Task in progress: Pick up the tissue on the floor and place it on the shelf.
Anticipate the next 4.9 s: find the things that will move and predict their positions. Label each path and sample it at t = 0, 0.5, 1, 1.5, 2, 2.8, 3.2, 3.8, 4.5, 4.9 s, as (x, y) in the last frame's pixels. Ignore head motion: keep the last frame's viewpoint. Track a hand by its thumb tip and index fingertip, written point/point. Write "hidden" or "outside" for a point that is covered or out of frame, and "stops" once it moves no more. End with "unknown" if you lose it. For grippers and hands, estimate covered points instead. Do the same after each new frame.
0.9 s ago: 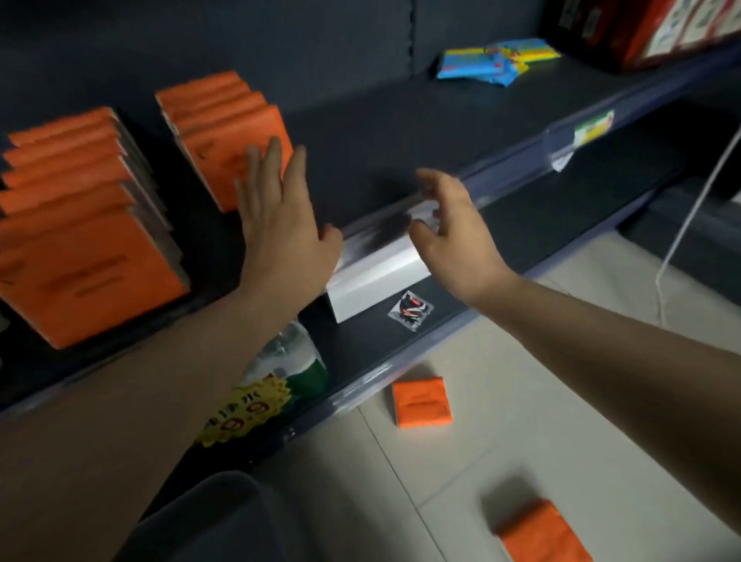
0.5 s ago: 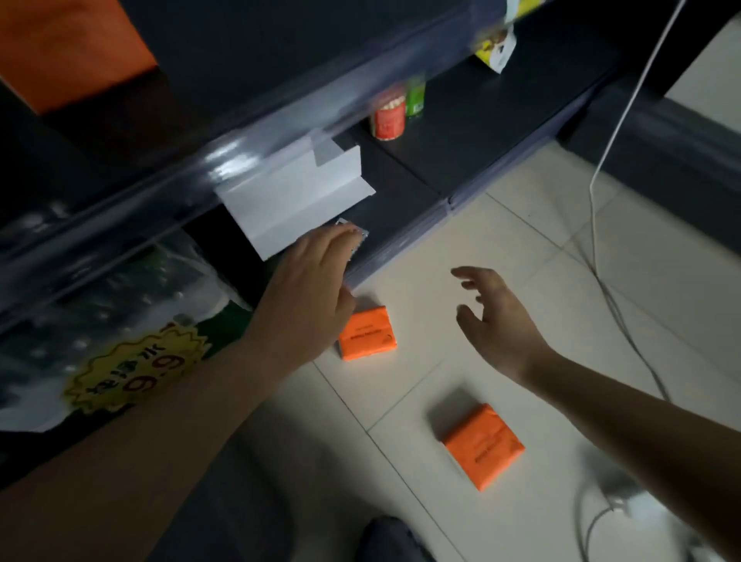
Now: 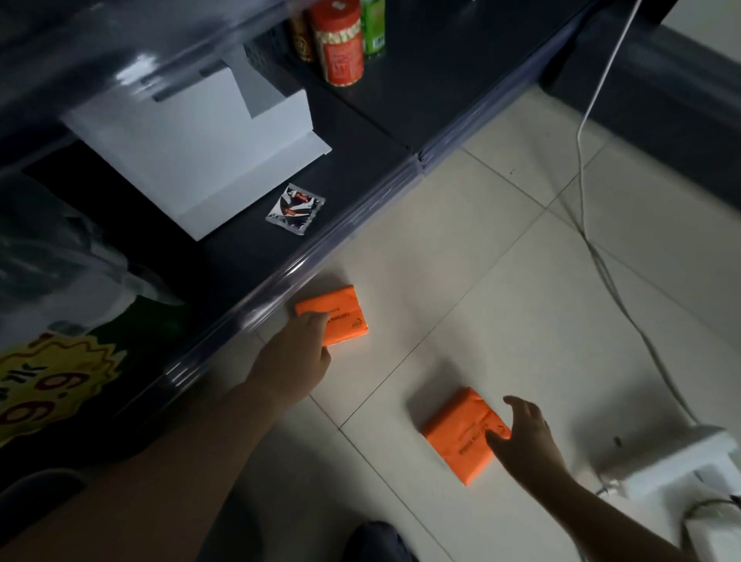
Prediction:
orange tissue pack: (335, 316) (332, 318) (332, 354) (331, 387) (339, 394) (254, 343) (150, 303) outside outside outside
orange tissue pack: (467, 435) (452, 432) (437, 457) (435, 461) (395, 452) (282, 366) (148, 306) hidden hidden outside
left hand: (327, 343)/(328, 308) (326, 364)/(329, 321) (325, 369)/(320, 353) (327, 414)/(295, 389) (334, 415)/(312, 398) (280, 367)/(288, 353) (260, 347)/(249, 296) unknown
right hand: (490, 437)/(504, 399) (461, 441)/(483, 412) (452, 461)/(466, 427) (452, 449)/(464, 442) (416, 452)/(424, 423) (319, 333)/(348, 290) (369, 260)/(342, 261) outside/(32, 107) outside outside

